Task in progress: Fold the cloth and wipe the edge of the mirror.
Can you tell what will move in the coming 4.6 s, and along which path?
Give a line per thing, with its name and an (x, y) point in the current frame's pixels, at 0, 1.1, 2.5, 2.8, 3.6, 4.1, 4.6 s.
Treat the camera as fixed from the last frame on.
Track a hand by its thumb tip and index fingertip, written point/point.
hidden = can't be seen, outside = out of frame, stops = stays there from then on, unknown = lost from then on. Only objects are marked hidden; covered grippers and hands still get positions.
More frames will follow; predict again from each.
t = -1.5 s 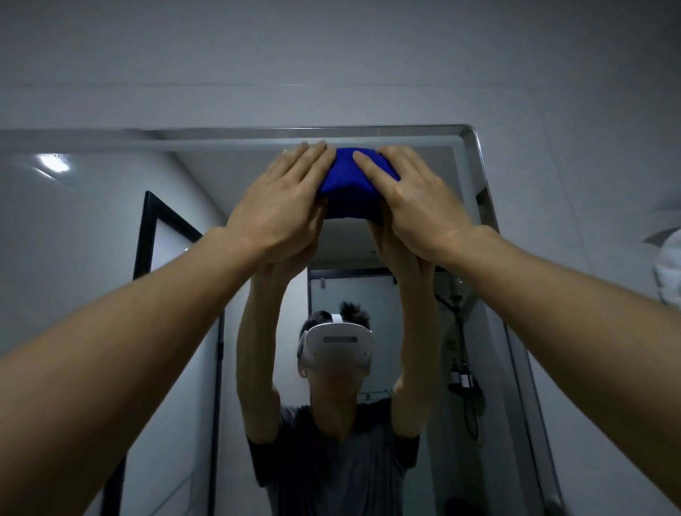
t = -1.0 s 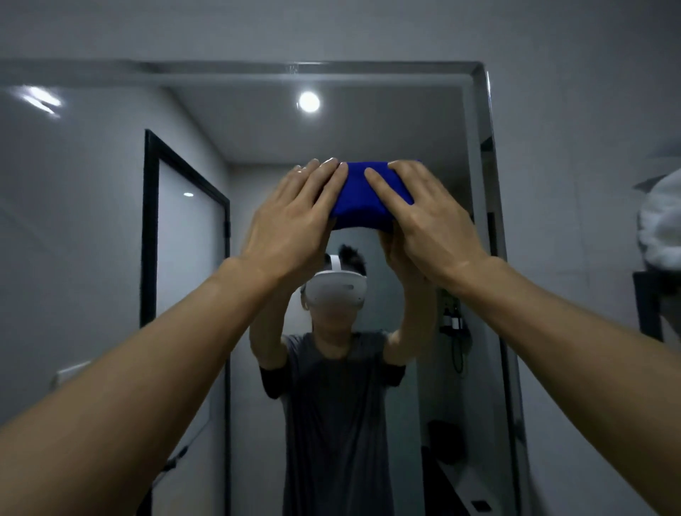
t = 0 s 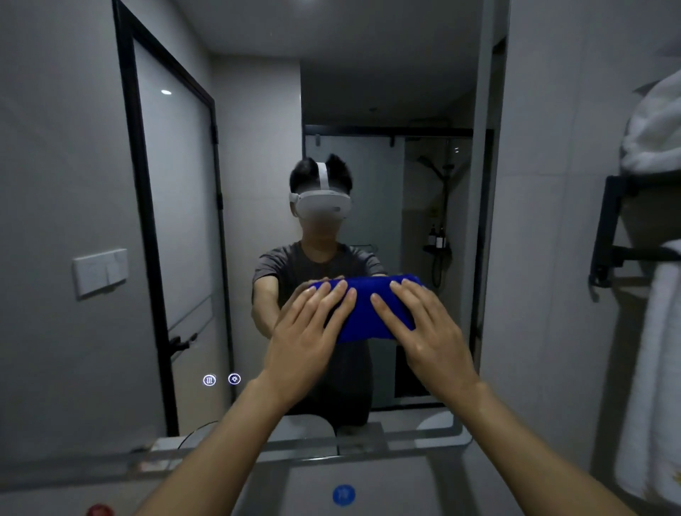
blue cloth: (365, 309) (350, 466) outside outside outside outside (262, 139)
left hand: (332, 327)/(344, 287) outside/(341, 466) outside outside outside (233, 22)/outside (234, 169)/(243, 113)
right hand: (409, 322)/(384, 290) outside/(352, 454) outside outside outside (283, 33)/outside (295, 166)/(274, 109)

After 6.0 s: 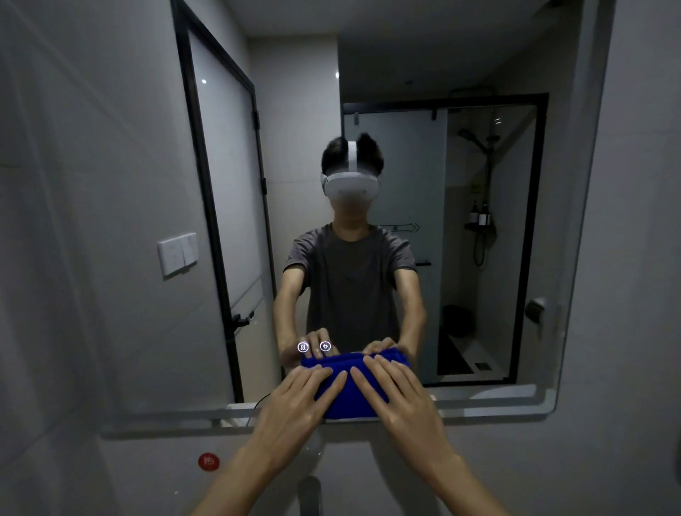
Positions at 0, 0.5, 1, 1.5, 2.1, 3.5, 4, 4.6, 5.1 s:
blue cloth: (349, 392) (347, 439) (318, 405) (214, 48) outside (250, 120) (266, 238) (269, 371) (278, 439)
left hand: (317, 429)/(338, 376) (309, 488)/(333, 428) (312, 354)/(293, 355) (167, 90)/(185, 22) outside (218, 150)/(219, 95) (233, 257)/(239, 215) (243, 386)/(250, 351) (245, 482)/(262, 422)
right hand: (377, 417)/(361, 369) (376, 490)/(355, 426) (317, 475)/(289, 390) (268, 99)/(229, 16) outside (291, 143)/(264, 89) (305, 245)/(280, 212) (303, 383)/(284, 350) (309, 478)/(290, 423)

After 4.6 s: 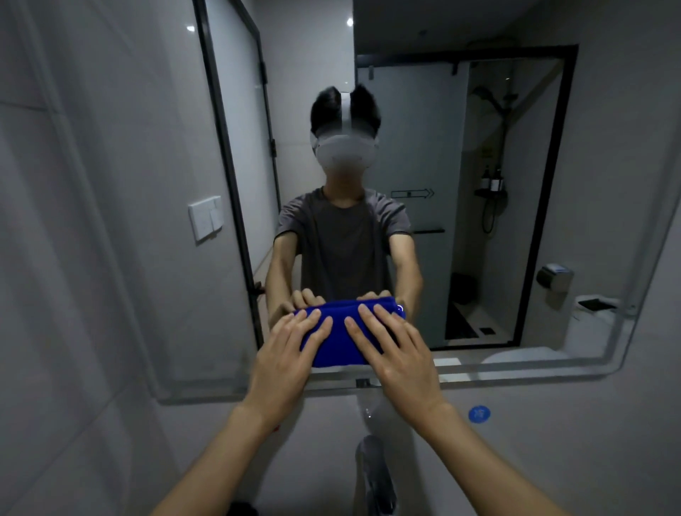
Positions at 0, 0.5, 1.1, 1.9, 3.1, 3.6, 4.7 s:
blue cloth: (340, 336) (343, 401) (319, 367) outside outside (238, 6) (261, 326)
left hand: (312, 351)/(322, 315) (313, 442)/(328, 385) (284, 385)/(300, 355) outside outside (212, 51)/outside (233, 354)/(245, 301)
right hand: (374, 347)/(357, 314) (376, 437)/(356, 386) (354, 384)/(333, 351) outside outside (286, 42)/outside (298, 333)/(277, 300)

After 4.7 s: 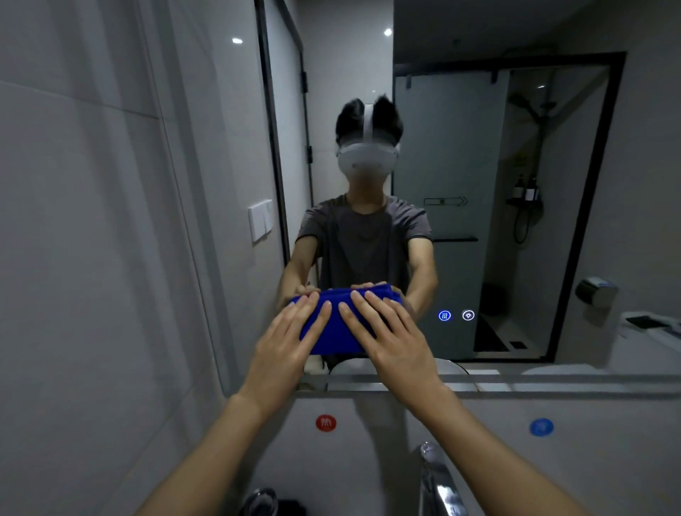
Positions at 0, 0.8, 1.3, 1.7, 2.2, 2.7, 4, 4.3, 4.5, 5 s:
blue cloth: (335, 325) (332, 407) (276, 121) outside outside outside (244, 236) (247, 293) (248, 326) (262, 398)
left hand: (304, 351)/(323, 300) (320, 442)/(347, 433) (250, 170)/(258, 91) outside outside outside (196, 262)/(218, 209) (208, 312)/(221, 270) (214, 354)/(225, 303) (235, 427)/(243, 386)
right hand: (369, 334)/(352, 300) (332, 408)/(324, 388) (318, 152)/(289, 92) outside outside outside (285, 248)/(260, 210) (280, 308)/(259, 271) (281, 338)/(261, 303) (296, 417)/(274, 379)

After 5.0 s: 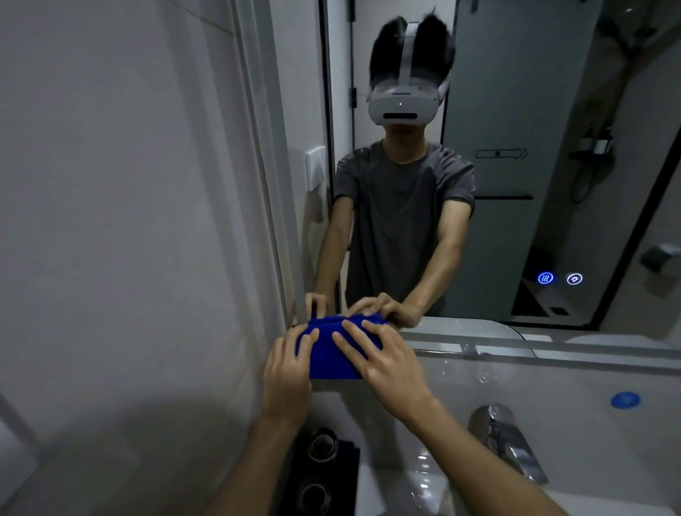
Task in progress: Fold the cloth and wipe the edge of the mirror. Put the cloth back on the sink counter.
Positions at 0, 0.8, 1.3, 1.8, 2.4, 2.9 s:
blue cloth: (332, 350) (463, 447) outside outside outside outside
left hand: (306, 375)/(313, 337) (409, 448)/(414, 413) outside outside outside outside
right hand: (365, 370)/(345, 332) (517, 465)/(499, 428) outside outside outside outside

